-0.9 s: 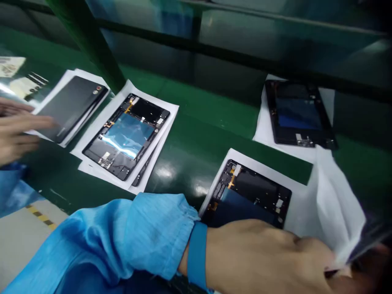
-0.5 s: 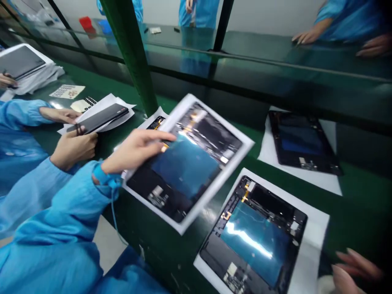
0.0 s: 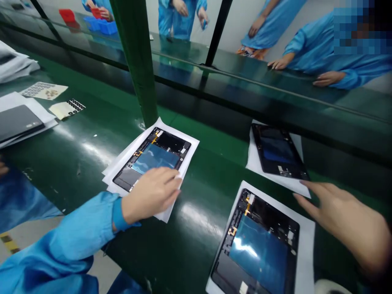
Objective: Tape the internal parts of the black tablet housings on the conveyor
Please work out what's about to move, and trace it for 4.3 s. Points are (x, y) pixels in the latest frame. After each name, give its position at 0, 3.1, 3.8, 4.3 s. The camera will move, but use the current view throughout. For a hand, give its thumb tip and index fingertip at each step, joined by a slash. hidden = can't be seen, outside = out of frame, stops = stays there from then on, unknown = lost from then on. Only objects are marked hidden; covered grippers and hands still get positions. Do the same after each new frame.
black tablet housing on white sheet: (153, 160) (164, 150) stops
black tablet housing on white sheet: (279, 152) (249, 247) (259, 246) (252, 250)
small piece of white tape: hidden outside outside (317, 276)
left hand: (177, 190)/(178, 184) (216, 255)/(214, 238) (274, 278)/(264, 267) (249, 222)/(245, 213)
right hand: (297, 198)/(300, 188) outside/(233, 289) outside (314, 267)/(312, 263)

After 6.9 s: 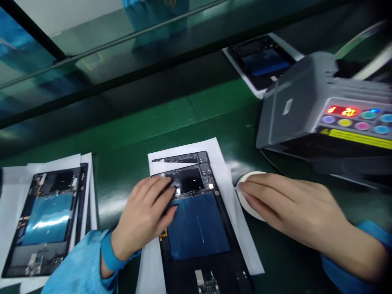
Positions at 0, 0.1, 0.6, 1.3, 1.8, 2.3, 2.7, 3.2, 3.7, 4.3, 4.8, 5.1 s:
small piece of white tape: (237, 189) (221, 192) (214, 201) (212, 203) (212, 203) (212, 203) (212, 203) (213, 202) (213, 201) (212, 201) (217, 203) (214, 202)
left hand: (174, 204)/(177, 190) (193, 206)/(192, 194) (212, 189)/(207, 190) (208, 187)/(203, 191) (207, 187)/(201, 191) (209, 189)/(205, 191) (210, 190)/(204, 191) (210, 190)/(205, 192) (210, 189)/(205, 191) (209, 188)/(204, 192) (212, 192)/(206, 193) (210, 189)/(206, 193)
right hand: (249, 192)/(244, 191) (228, 192)/(224, 188) (218, 194)/(210, 181) (215, 197)/(209, 183) (215, 198)/(209, 183) (214, 197)/(209, 183) (214, 197)/(209, 183) (215, 196)/(209, 183) (215, 196)/(209, 184) (215, 197)/(209, 183) (217, 200)/(210, 186) (215, 197)/(210, 182)

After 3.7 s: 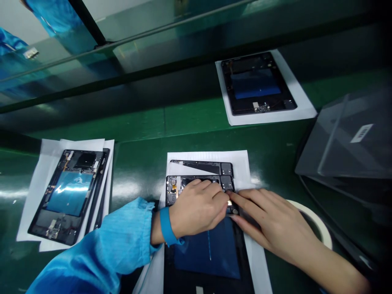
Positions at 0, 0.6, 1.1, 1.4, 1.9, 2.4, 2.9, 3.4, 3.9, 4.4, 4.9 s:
left hand: (229, 203)/(222, 203) (229, 202)/(221, 203) (231, 206)/(222, 204) (230, 202)/(223, 204) (228, 200)/(222, 204) (230, 202)/(223, 205) (234, 203)/(225, 204) (237, 204)/(229, 206) (235, 202)/(233, 204) (236, 203)/(234, 204) (228, 198)/(226, 201)
right hand: (234, 212)/(229, 196) (234, 212)/(229, 195) (235, 216)/(230, 199) (233, 213)/(230, 194) (235, 210)/(233, 194) (236, 210)/(233, 195) (236, 209)/(233, 193) (238, 211)/(232, 193) (241, 211)/(237, 195) (240, 213)/(236, 198) (239, 215)/(235, 201)

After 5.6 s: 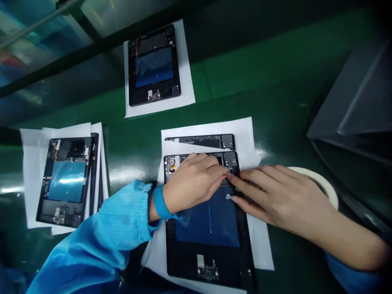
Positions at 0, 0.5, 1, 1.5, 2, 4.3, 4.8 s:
black tablet housing on white sheet: (153, 66) (153, 66) (153, 66) (153, 66) (153, 66) (207, 219) (207, 223)
small piece of white tape: (229, 197) (233, 172) (232, 169) (229, 169) (227, 176) hidden hidden
left hand: (226, 175)/(222, 177) (226, 174)/(221, 177) (226, 174)/(222, 177) (225, 174)/(221, 178) (224, 176)/(219, 177) outside unknown
right hand: (234, 193)/(230, 177) (237, 170)/(235, 166) (237, 169)/(236, 166) (235, 171)/(234, 170) (236, 182)/(230, 176) (287, 248)/(288, 223) outside

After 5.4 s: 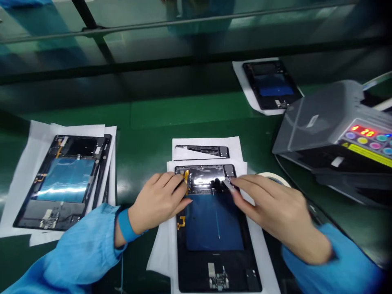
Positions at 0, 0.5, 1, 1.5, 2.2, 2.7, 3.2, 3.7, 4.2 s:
small piece of white tape: (228, 185) (188, 172) (185, 172) (189, 169) stops
small piece of white tape: (337, 162) (337, 162) (337, 162) (337, 162) (329, 172) (240, 193) (236, 197) stops
left hand: (191, 197)/(185, 187) (191, 196)/(186, 180) (190, 195)/(184, 182) (184, 184)/(186, 170) (199, 191)/(198, 179) (246, 188)/(230, 187) (234, 182)/(227, 186) stops
right hand: (238, 192)/(234, 188) (192, 173)/(190, 171) (190, 173)/(189, 172) (208, 184)/(203, 175) (322, 183)/(320, 174) (245, 191)/(237, 180) (241, 194)/(235, 178) (241, 197)/(236, 184) (243, 199)/(236, 185)

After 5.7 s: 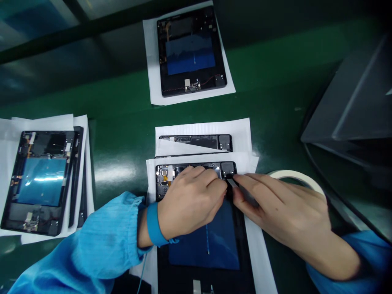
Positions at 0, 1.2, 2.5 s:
small piece of white tape: (231, 182) (224, 186) hidden
left hand: (225, 188)/(220, 193) (181, 193)/(178, 189) outside
right hand: (235, 184)/(236, 179) (234, 202)/(224, 184) unknown

